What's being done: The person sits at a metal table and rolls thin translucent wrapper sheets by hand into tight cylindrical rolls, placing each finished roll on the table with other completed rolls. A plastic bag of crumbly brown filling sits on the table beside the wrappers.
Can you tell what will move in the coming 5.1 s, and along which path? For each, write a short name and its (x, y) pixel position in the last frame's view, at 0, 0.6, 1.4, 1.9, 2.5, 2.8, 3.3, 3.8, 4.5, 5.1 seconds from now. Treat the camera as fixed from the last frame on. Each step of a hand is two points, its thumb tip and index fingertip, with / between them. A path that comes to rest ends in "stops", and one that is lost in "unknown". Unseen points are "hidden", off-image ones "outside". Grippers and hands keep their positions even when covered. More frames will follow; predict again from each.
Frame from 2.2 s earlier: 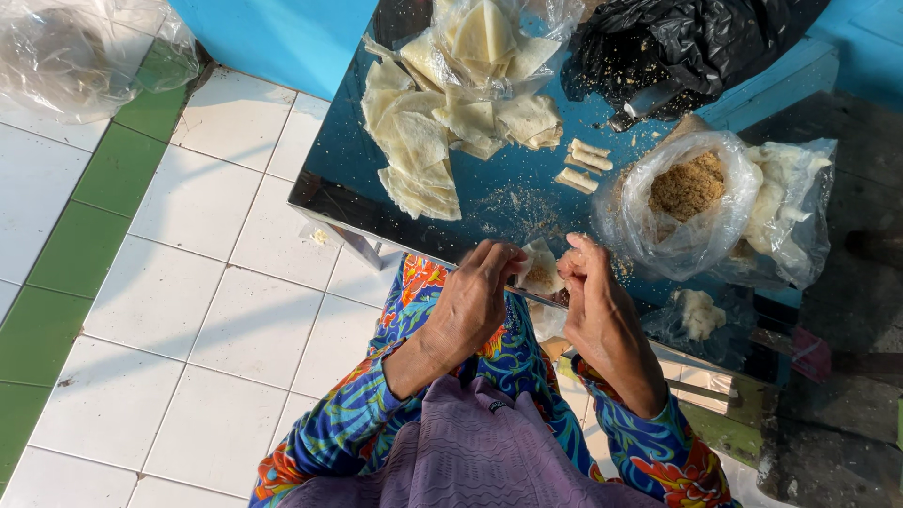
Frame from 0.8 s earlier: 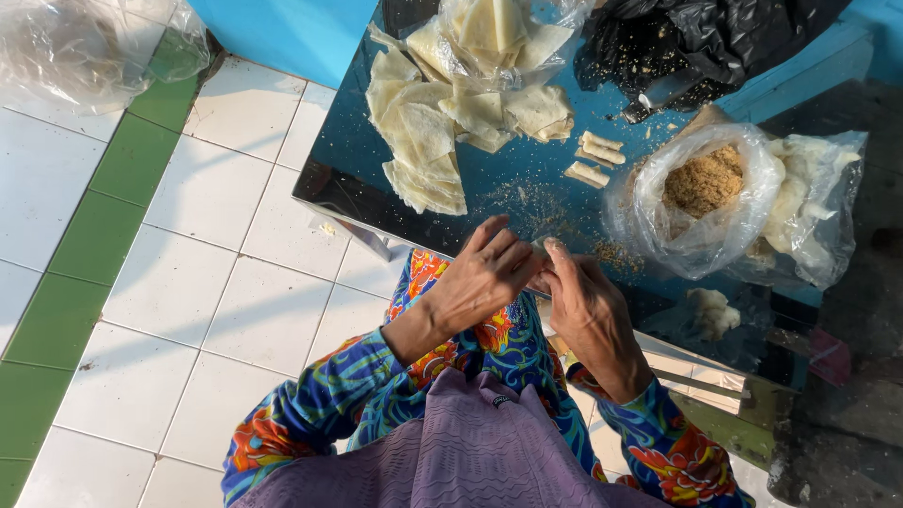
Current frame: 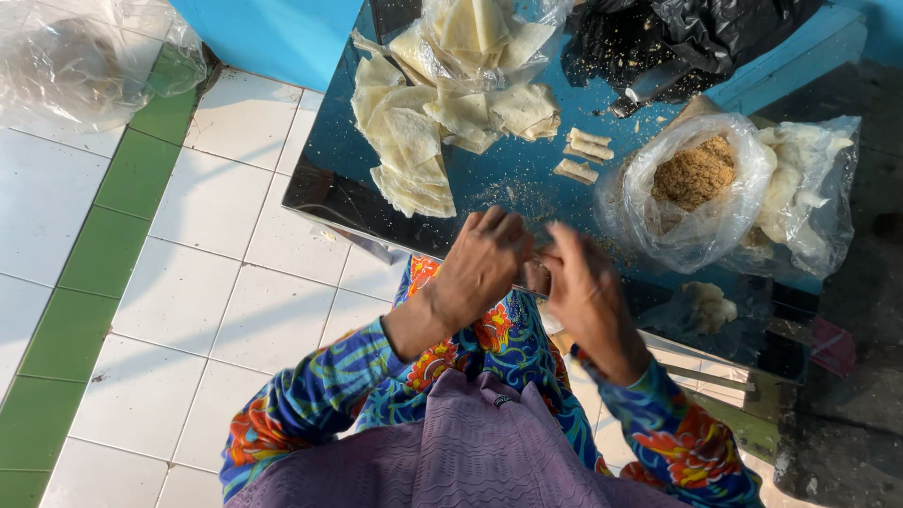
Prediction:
translucent wrapper made into a roll: (538, 257) (540, 256) (575, 170) (566, 172) hidden hidden hidden hidden hidden hidden
translucent wrapper made into a roll: hidden hidden hidden hidden (405, 138) (499, 222) (535, 286) (529, 261) stops
left hand: (517, 259)/(521, 246) (512, 274)/(520, 244) (400, 138)/(397, 117) (411, 140)/(402, 123) (393, 128)/(391, 126) (484, 203)/(485, 205) (537, 272)/(543, 259) (490, 297)/(519, 276) (499, 288)/(508, 277) (498, 282)/(507, 271)
right hand: (543, 260)/(552, 220) (553, 255)/(553, 225) (596, 163)/(615, 97) (574, 179)/(580, 120) (557, 305)/(543, 318) (546, 382)/(533, 370) (560, 275)/(586, 223) (698, 324)/(685, 282) (620, 270)/(625, 227) (612, 287)/(611, 244)

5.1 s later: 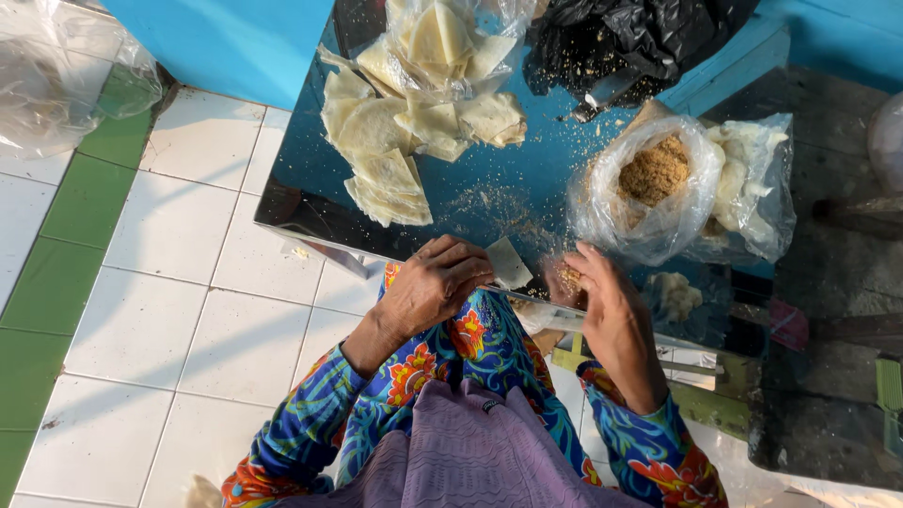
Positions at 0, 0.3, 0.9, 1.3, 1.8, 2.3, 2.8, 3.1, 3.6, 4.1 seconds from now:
right hand: (590, 283)/(586, 241) (551, 273)/(552, 244) (573, 275)/(558, 244) (660, 197)/(661, 141) (612, 226)/(617, 190) (690, 361)/(672, 317) (627, 320)/(592, 288) (544, 266)/(506, 229) (571, 278)/(538, 262) (623, 184)/(632, 145)

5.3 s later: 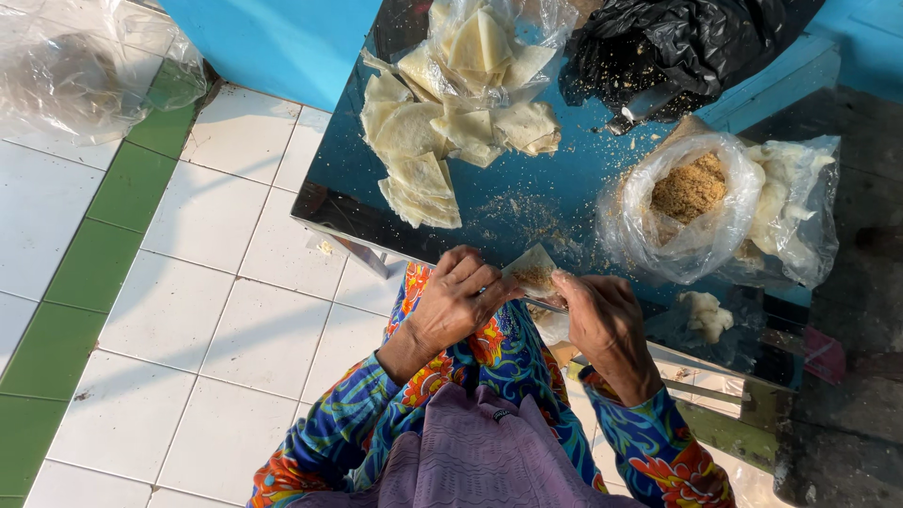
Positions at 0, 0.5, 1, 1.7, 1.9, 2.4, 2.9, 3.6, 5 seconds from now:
translucent wrapper made into a roll: (532, 274) (534, 270) (537, 265) (537, 272) (534, 273) (545, 260) (539, 268) (573, 183) (568, 157)
left hand: (513, 297)/(510, 284) (503, 306)/(527, 278) (517, 288)/(526, 269) (528, 272)/(527, 267) (529, 267)/(525, 256) (526, 273)/(527, 258) (517, 296)/(529, 257) (433, 190)/(433, 187) (494, 231)/(493, 238)
right hand: (565, 292)/(561, 273) (558, 294)/(556, 265) (542, 288)/(549, 237) (545, 274)/(548, 220) (547, 275)/(551, 219) (552, 267)/(561, 220) (557, 280)/(551, 244) (581, 195)/(597, 145) (593, 251)/(616, 216)

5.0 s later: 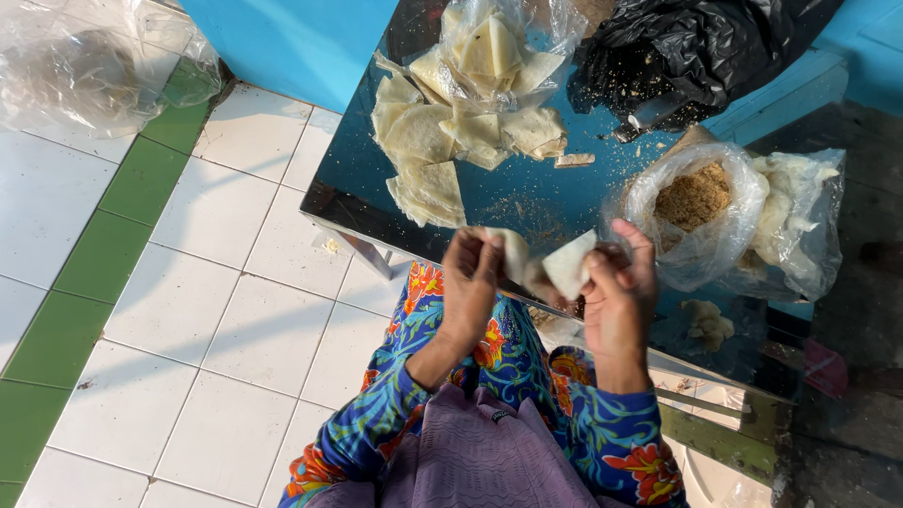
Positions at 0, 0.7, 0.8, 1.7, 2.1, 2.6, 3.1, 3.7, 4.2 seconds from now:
translucent wrapper made into a roll: (570, 264) (546, 264) (544, 275) (544, 279) (545, 279) (545, 279) (543, 276) (528, 276) (544, 281)
thin translucent wrapper sheet: (508, 250) (469, 199) stops
left hand: (497, 233)/(495, 239) (519, 306)/(531, 282) (517, 308)/(530, 288) (503, 311)/(532, 287) (502, 311)/(530, 286) (513, 306)/(529, 292) (513, 299)/(520, 282) (518, 287)/(511, 276) (523, 288)/(518, 277)
right hand: (595, 255)/(619, 221) (678, 319)/(674, 282) (720, 343)/(701, 300) (605, 310)/(556, 276) (583, 281)/(564, 252) (699, 249)/(680, 207) (671, 191)/(691, 162) (541, 278)/(544, 259) (574, 286)/(577, 254)

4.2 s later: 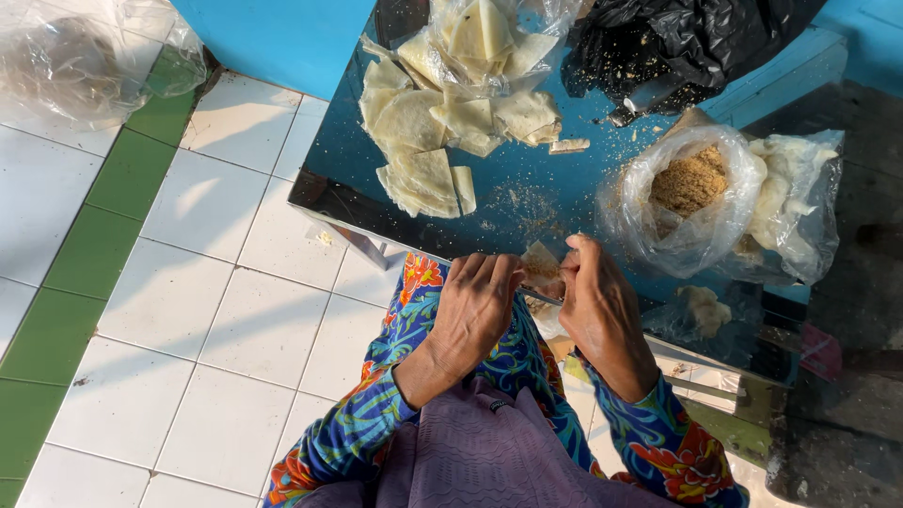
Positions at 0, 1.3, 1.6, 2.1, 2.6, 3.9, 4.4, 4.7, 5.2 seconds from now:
translucent wrapper made into a roll: (540, 270) (546, 263) (547, 264) (545, 264) (542, 263) (545, 259) (548, 250) (545, 254) (547, 260)
left hand: (520, 278)/(514, 267) (513, 290)/(531, 266) (513, 290)/(530, 267) (514, 294)/(531, 264) (512, 298)/(533, 270) (523, 286)/(535, 262) (530, 262)/(536, 246) (522, 263)/(530, 248) (527, 284)/(534, 240)
right hand: (570, 274)/(574, 241) (576, 276)/(568, 232) (573, 285)/(582, 239) (573, 273)/(569, 243) (569, 278)/(579, 249) (555, 277)/(572, 239) (559, 258)/(571, 213) (553, 261)/(566, 223) (561, 283)/(566, 242)

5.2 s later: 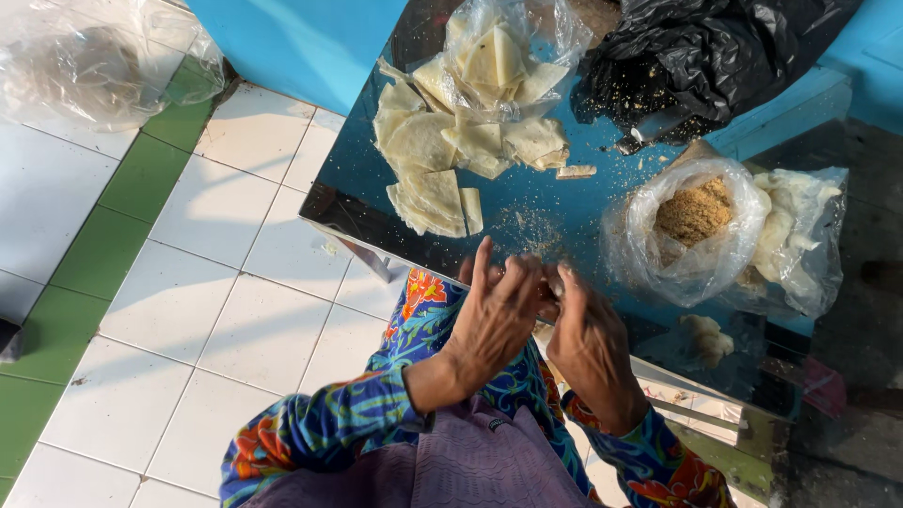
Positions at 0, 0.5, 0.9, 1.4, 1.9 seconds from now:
translucent wrapper made into a roll: (549, 284) (550, 238) (551, 184) stops
thin translucent wrapper sheet: (471, 210) (470, 212) (474, 214) (544, 240) (534, 251)
left hand: (528, 307)/(537, 263) (463, 212)/(473, 196) (475, 212)/(477, 188) (530, 208)/(522, 235) (491, 248)/(505, 220)
right hand: (562, 307)/(568, 266) (558, 238)/(581, 197) (545, 240)/(566, 199) (556, 244)/(589, 205) (561, 245)/(582, 212)

